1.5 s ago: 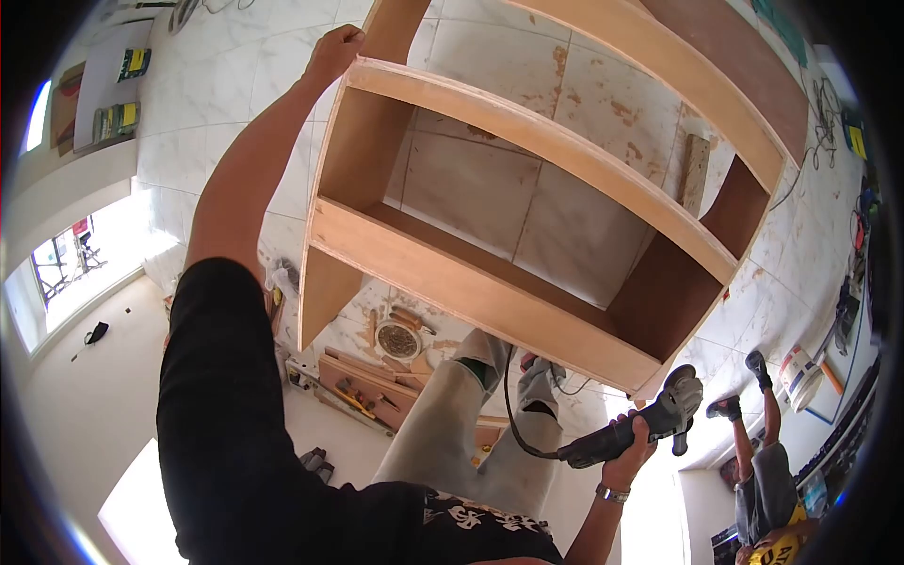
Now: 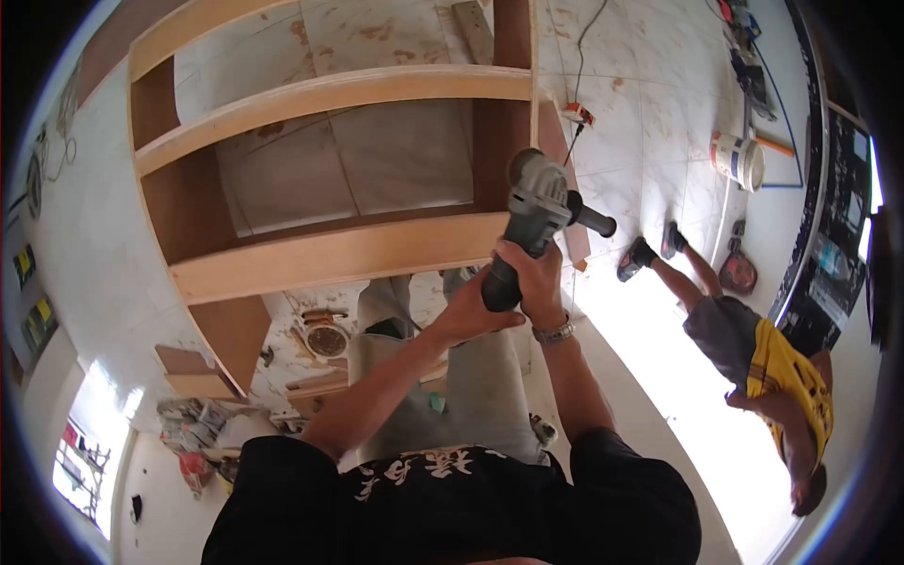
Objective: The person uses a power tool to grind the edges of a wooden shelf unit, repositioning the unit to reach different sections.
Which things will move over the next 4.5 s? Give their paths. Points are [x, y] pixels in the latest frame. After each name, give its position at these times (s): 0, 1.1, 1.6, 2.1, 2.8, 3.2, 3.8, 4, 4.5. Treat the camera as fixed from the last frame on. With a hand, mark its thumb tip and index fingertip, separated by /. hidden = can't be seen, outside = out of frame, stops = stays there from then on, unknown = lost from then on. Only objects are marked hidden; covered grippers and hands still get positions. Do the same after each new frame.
corded angle grinder: [528, 226] [525, 114] [507, 105] [502, 101] [522, 99] [521, 102] [507, 104] stops
left hand: [520, 320]/[506, 263] [565, 177]/[549, 159] [560, 167]/[546, 151] [554, 165]/[544, 151] [555, 166]/[546, 147] [553, 172]/[546, 154] [536, 176]/[533, 161] stops
right hand: [503, 244]/[510, 232] [510, 125]/[521, 121] [493, 122]/[507, 115] [493, 118]/[506, 111] [501, 112]/[515, 109] [499, 114]/[513, 111] [485, 118]/[511, 115] stops

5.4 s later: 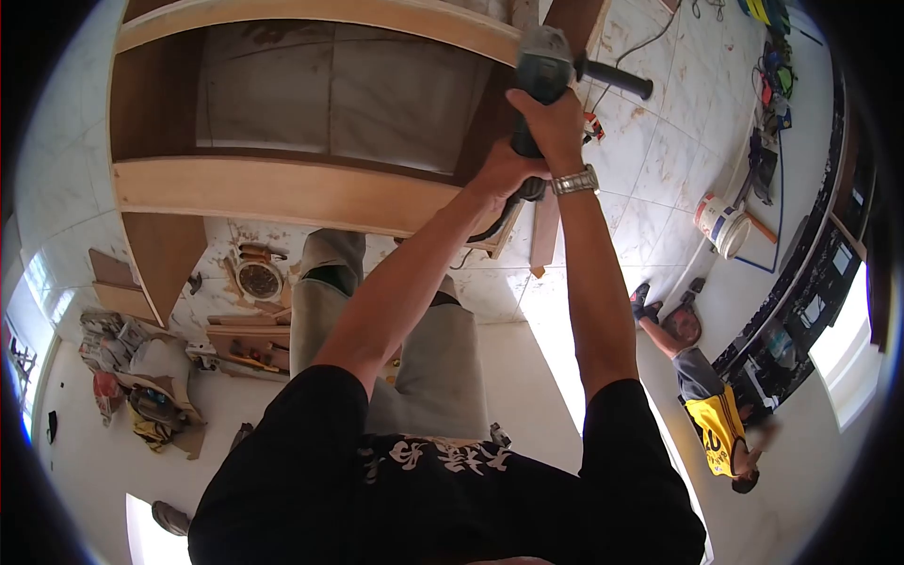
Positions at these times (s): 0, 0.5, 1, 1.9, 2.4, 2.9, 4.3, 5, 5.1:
corded angle grinder: [540, 83] [552, 88] [546, 83] [551, 84] [493, 57] [583, 107] [594, 108] [538, 76] [571, 93]
left hand: [555, 174]/[553, 154] [560, 175]/[559, 154] [560, 167]/[557, 151] [573, 166]/[567, 149] [528, 146]/[525, 129] [587, 187]/[586, 172] [608, 188]/[603, 172] [571, 165]/[566, 148] [586, 177]/[583, 163]
right hand: [513, 96]/[540, 98] [521, 93]/[544, 97] [516, 90]/[544, 95] [524, 90]/[545, 94] [467, 77]/[499, 73] [555, 111]/[575, 118] [576, 117]/[589, 118] [517, 93]/[543, 89] [547, 102]/[567, 105]

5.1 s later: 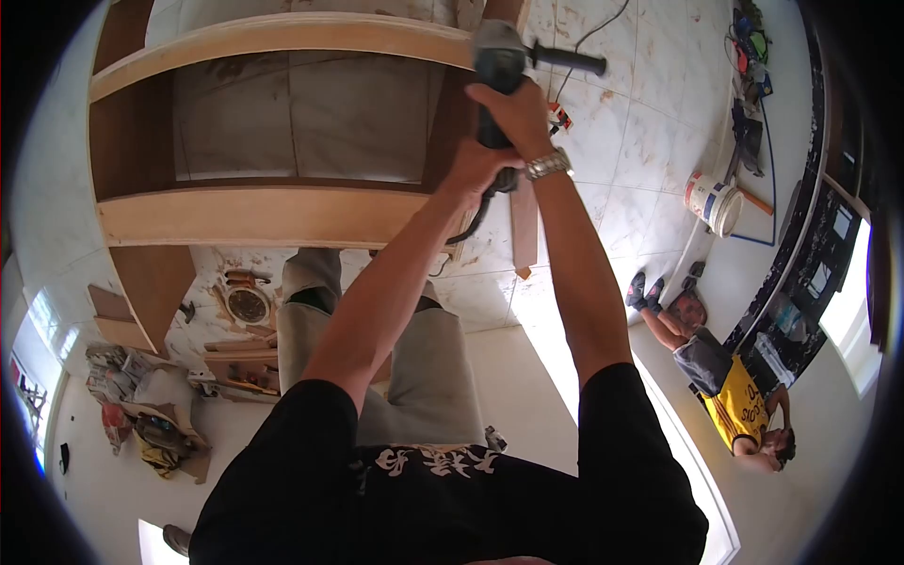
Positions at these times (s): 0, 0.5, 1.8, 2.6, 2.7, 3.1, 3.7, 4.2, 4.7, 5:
corded angle grinder: [497, 75] [514, 69] [369, 301] [135, 288] [120, 284] [124, 280] [192, 286] [120, 282] [244, 284] [359, 310]
left hand: [526, 159]/[522, 145] [545, 152]/[539, 139] [402, 374]/[391, 342] [172, 320]/[172, 304] [154, 314]/[155, 300] [153, 315]/[155, 299] [223, 342]/[221, 319] [151, 313]/[154, 294] [281, 337]/[279, 318] [375, 366]/[366, 337]
right hand: [472, 89]/[501, 90] [492, 81]/[512, 90] [355, 321]/[365, 302] [137, 313]/[146, 284] [125, 306]/[135, 279] [129, 301]/[142, 269] [182, 308]/[202, 283] [127, 304]/[135, 273] [236, 310]/[261, 283] [344, 326]/[358, 311]

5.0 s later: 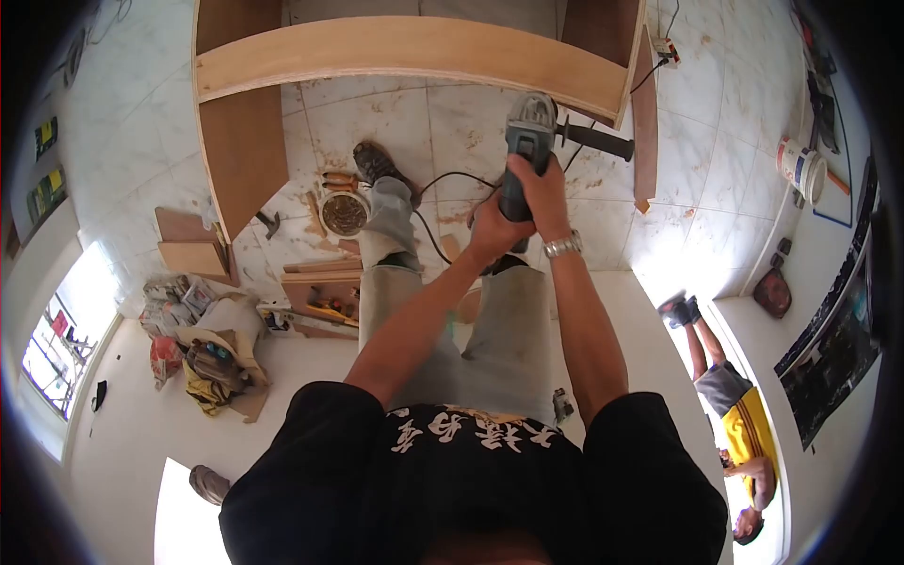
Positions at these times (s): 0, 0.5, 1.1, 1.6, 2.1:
corded angle grinder: [525, 153] [428, 148] [315, 115] [508, 131] [615, 160]
left hand: [537, 226]/[521, 199] [470, 218]/[443, 192] [361, 156]/[357, 150] [537, 203]/[521, 186] [620, 229]/[605, 206]
right hand: [513, 159]/[522, 156] [409, 159]/[434, 151] [312, 141]/[338, 116] [493, 150]/[519, 140] [595, 169]/[609, 167]

